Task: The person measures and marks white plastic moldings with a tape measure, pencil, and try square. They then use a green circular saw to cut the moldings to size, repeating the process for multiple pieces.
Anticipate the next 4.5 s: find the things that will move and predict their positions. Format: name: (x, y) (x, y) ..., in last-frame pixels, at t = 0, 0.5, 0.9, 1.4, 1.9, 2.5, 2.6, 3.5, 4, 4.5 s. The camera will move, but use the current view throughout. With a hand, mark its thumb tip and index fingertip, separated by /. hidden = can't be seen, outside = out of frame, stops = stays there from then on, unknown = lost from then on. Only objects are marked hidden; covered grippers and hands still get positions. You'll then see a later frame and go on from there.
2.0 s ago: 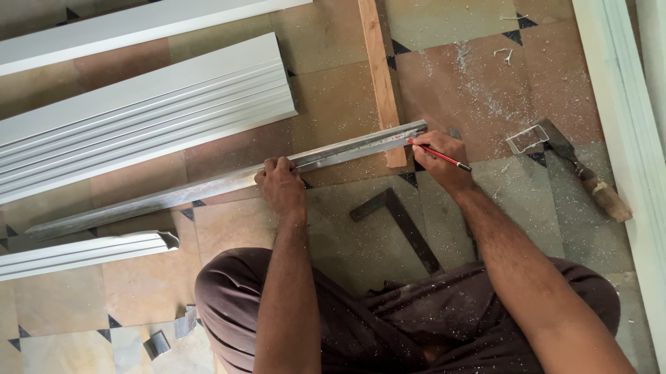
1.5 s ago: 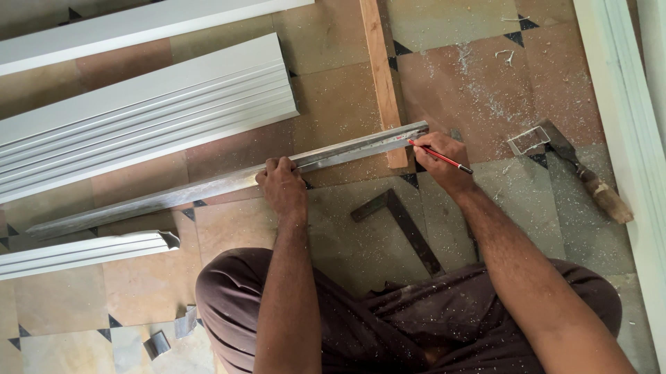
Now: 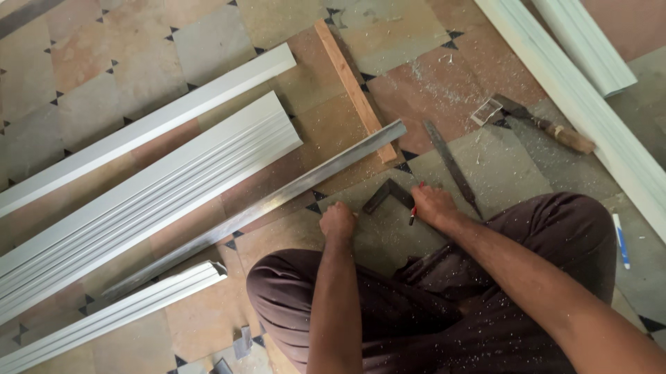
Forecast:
long silver metal bar: (260, 209) (250, 212) (259, 208) (265, 200) (269, 201) (268, 197) (267, 199) (267, 190) stops
red pencil: (414, 210) (413, 204) (411, 203) (415, 183) (413, 186) stops
black try square: (401, 193) (392, 192) (387, 189) (387, 157) (391, 141) (392, 138) (391, 139) (389, 133) stops
left hand: (355, 214)/(343, 212) (319, 182)/(316, 161) (333, 183)/(328, 165) (376, 168)/(363, 160) (374, 142)/(363, 126) (367, 173)/(367, 132) (360, 166)/(367, 133) (376, 150)/(366, 128) stops
right hand: (414, 208)/(419, 197) (410, 209)/(414, 191) (406, 207)/(408, 189) (400, 184)/(407, 170) (405, 184)/(415, 168) (408, 179)/(414, 166) (408, 178)/(414, 166) (399, 167)/(406, 153) (397, 172)/(407, 154) (396, 172)/(406, 155)

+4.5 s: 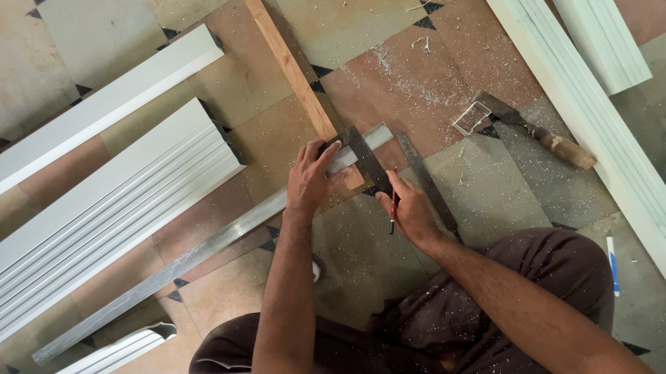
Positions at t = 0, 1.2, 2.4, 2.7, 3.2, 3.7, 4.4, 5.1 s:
long silver metal bar: (223, 238) (215, 241) (208, 244) (201, 253) (209, 254) (212, 252) (229, 241) (218, 250)
red pencil: (394, 205) (406, 162) (401, 188) (433, 172) (413, 183) (395, 198) (427, 178) (424, 167)
black try square: (364, 155) (368, 156) (373, 147) (411, 124) (388, 138) (366, 156) (371, 157) (373, 162)
left hand: (350, 172)/(338, 143) (347, 172)/(340, 143) (351, 172)/(327, 131) (347, 166)/(332, 155) (351, 168)/(327, 146) (342, 156)/(327, 139) (343, 153)/(327, 137) (346, 156)/(332, 142)
right hand: (377, 194)/(388, 170) (385, 155)/(383, 150) (382, 185)/(395, 167) (410, 169)/(422, 156) (395, 179)/(406, 161) (376, 196)/(385, 178) (412, 165)/(411, 152) (403, 151)/(402, 143)

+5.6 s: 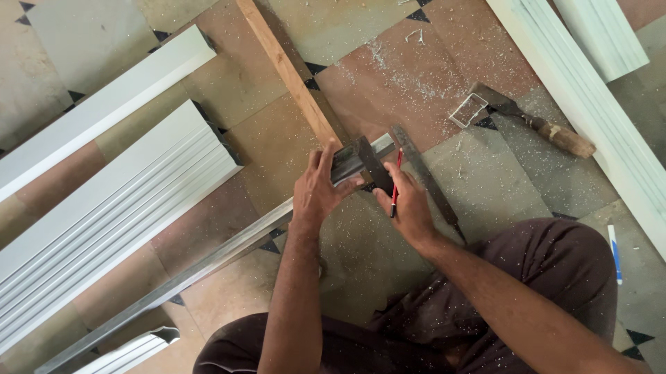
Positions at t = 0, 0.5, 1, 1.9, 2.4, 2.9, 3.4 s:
red pencil: (396, 183) (397, 182) (398, 182) (412, 170) (405, 164) (408, 195) (501, 209)
black try square: (371, 162) (372, 160) (373, 160) (378, 164) (377, 162) (382, 161) (452, 175)
left hand: (361, 180)/(331, 142) (362, 175)/(333, 145) (362, 175)/(334, 145) (363, 173)/(334, 143) (362, 171)/(335, 142) (366, 171)/(337, 141) (360, 170)/(351, 158)
right hand: (376, 188)/(388, 161) (376, 189)/(387, 162) (377, 188)/(389, 162) (399, 165)/(397, 155) (395, 161)/(391, 152) (391, 196)/(403, 175) (476, 217)/(485, 192)

